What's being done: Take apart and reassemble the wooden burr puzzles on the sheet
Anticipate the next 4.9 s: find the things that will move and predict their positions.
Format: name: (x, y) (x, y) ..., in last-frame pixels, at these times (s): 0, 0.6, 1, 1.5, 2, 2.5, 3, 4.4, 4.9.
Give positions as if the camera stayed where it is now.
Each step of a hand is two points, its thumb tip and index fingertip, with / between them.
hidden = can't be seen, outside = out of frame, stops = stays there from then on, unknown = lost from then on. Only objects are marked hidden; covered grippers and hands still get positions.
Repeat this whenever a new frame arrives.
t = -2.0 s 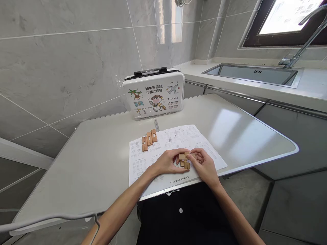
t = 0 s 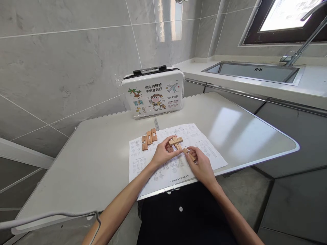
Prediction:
chunky wooden burr puzzle: (176, 142) (176, 142) (177, 143) (179, 145) (180, 146) (180, 146) (180, 146) (181, 148) (181, 151)
left hand: (183, 151)/(177, 137) (183, 152)/(178, 138) (184, 154)/(179, 138) (185, 157)/(181, 139) (185, 157)/(181, 139) (185, 158)/(182, 140) (185, 158)/(182, 140) (186, 159)/(183, 141) (186, 162)/(186, 144)
right hand: (187, 153)/(187, 150) (190, 153)/(189, 148) (191, 152)/(190, 147) (190, 154)/(194, 147) (192, 154)/(192, 153) (194, 155)/(189, 154) (194, 155)/(189, 155) (192, 154)/(190, 149) (191, 155)/(188, 150)

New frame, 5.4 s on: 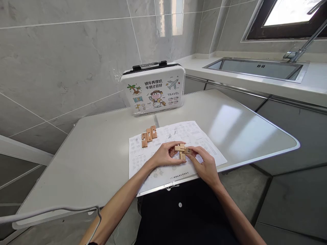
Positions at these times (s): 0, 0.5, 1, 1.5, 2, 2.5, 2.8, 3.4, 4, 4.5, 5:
chunky wooden burr puzzle: (181, 150) (182, 153) (184, 152) (187, 144) (189, 123) (187, 122) (186, 123) stops
short notched wooden bar: (188, 151) (187, 151) (187, 152) (188, 144) hidden hidden hidden hidden hidden hidden hidden
left hand: (187, 163)/(187, 145) (189, 166)/(190, 146) (188, 166)/(190, 145) (187, 160)/(184, 138) (182, 148)/(182, 146) (182, 148)/(182, 147) (182, 148)/(182, 147) (182, 150)/(183, 150) (173, 146)/(174, 147) (153, 149)/(148, 131) (151, 148)/(146, 130)
right hand: (189, 154)/(186, 149) (188, 156)/(185, 150) (192, 150)/(192, 160) (194, 141)/(195, 154) (194, 119)/(197, 129) (192, 118)/(196, 128) (190, 120)/(195, 128) (192, 119)/(198, 130) (171, 127)/(178, 136) (157, 140)/(153, 135) (157, 140)/(154, 135)

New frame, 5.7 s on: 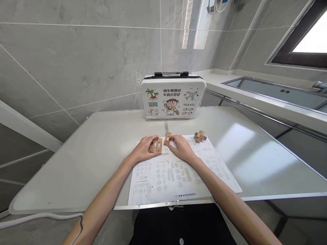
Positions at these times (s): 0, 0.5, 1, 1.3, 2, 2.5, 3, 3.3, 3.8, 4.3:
flat wooden plank with notched slot: (153, 146) (152, 143) (150, 141) (153, 138) (161, 140) (162, 143) (162, 146) (165, 146) stops
flat wooden plank with closed slot: (159, 146) (159, 146) (161, 150) (162, 151) (168, 136) (169, 138) (164, 143) (163, 145) stops
left hand: (161, 154)/(160, 136) (155, 146)/(148, 147) (152, 142)/(148, 147) (151, 139)/(150, 144) (159, 140)/(159, 145) (159, 141)/(158, 148) (161, 143)/(161, 149) (162, 143)/(164, 149) (162, 144)/(163, 151) (162, 145)/(160, 152)
right hand: (169, 144)/(169, 141) (161, 154)/(160, 146) (161, 157)/(160, 148) (161, 158)/(160, 144) (174, 139)/(168, 132) (171, 144)/(167, 132) (166, 154)/(163, 137) (165, 155)/(163, 138) (165, 157)/(162, 139) (165, 157)/(162, 142)

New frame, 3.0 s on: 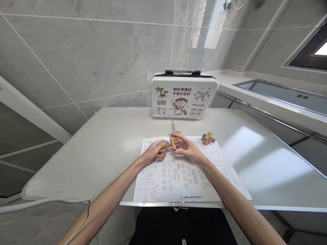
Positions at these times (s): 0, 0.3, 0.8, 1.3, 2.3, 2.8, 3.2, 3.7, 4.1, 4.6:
flat wooden plank with notched slot: (169, 144) (172, 144) (173, 145) (174, 144) (167, 133) (168, 133) (171, 135) (177, 141) (183, 154) (185, 158)
flat wooden plank with closed slot: (172, 142) (171, 143) (170, 145) (170, 145) (164, 136) (165, 137) (167, 138) (173, 144) (177, 152) (179, 159)
flat wooden plank with notched slot: (178, 133) (178, 133) (178, 133) (178, 133) (176, 137) (180, 140) (180, 141) (184, 131) (184, 138) (179, 150)
left hand: (168, 141)/(167, 147) (169, 141)/(171, 148) (169, 142)/(169, 149) (169, 143)/(166, 150) (164, 136)/(164, 141) (164, 137)/(164, 141) (166, 138)/(166, 142) (172, 145)/(172, 147) (175, 151)/(176, 154) (176, 154)/(176, 159)
right hand: (173, 153)/(170, 135) (172, 154)/(170, 136) (172, 155)/(169, 138) (172, 156)/(169, 140) (175, 145)/(176, 139) (180, 143)/(181, 140) (180, 142)/(179, 140) (188, 131)/(184, 134) (188, 133)/(185, 137) (181, 140)/(181, 145)

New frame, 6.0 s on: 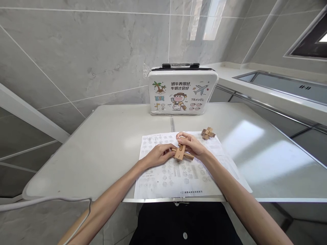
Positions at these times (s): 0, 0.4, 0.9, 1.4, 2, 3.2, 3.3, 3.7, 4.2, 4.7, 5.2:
flat wooden plank with notched slot: (187, 157) (187, 154) (187, 154) (187, 153) (185, 152) (176, 140) (177, 133) (188, 126) (195, 126) stops
flat wooden plank with closed slot: (178, 161) (179, 147) (180, 148) (179, 148) (179, 150) (175, 140) (176, 133) hidden hidden hidden hidden
flat wooden plank with notched slot: (180, 152) (179, 152) (179, 154) (179, 154) (179, 156) (176, 142) (177, 134) (188, 125) (194, 126) stops
left hand: (175, 152)/(178, 153) (175, 152)/(177, 153) (176, 153)/(178, 152) (176, 152)/(178, 152) (176, 152)/(175, 151) (168, 138)/(169, 136) (166, 136)/(167, 135) (168, 137)/(167, 137) (168, 138)/(167, 137) (169, 139)/(168, 138) (170, 140)/(169, 139)
right hand: (177, 141)/(179, 141) (177, 140)/(178, 143) (177, 143)/(178, 146) (177, 142)/(178, 146) (176, 145)/(177, 148) (179, 137)/(179, 138) (182, 134)/(183, 135) (189, 127)/(188, 129) (194, 125)/(194, 125) (185, 130)/(184, 130) (176, 141)/(173, 141)

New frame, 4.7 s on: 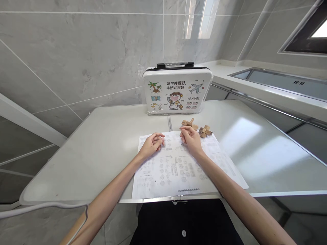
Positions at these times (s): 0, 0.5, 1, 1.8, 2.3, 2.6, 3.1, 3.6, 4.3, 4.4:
right hand: (182, 130)/(181, 130) (173, 140)/(170, 141) (172, 140)/(170, 141) (172, 140)/(170, 141) (172, 140)/(169, 141) (172, 140)/(170, 141) (172, 141)/(169, 141) (172, 139)/(170, 140) (198, 123)/(192, 130) (201, 123)/(195, 130)

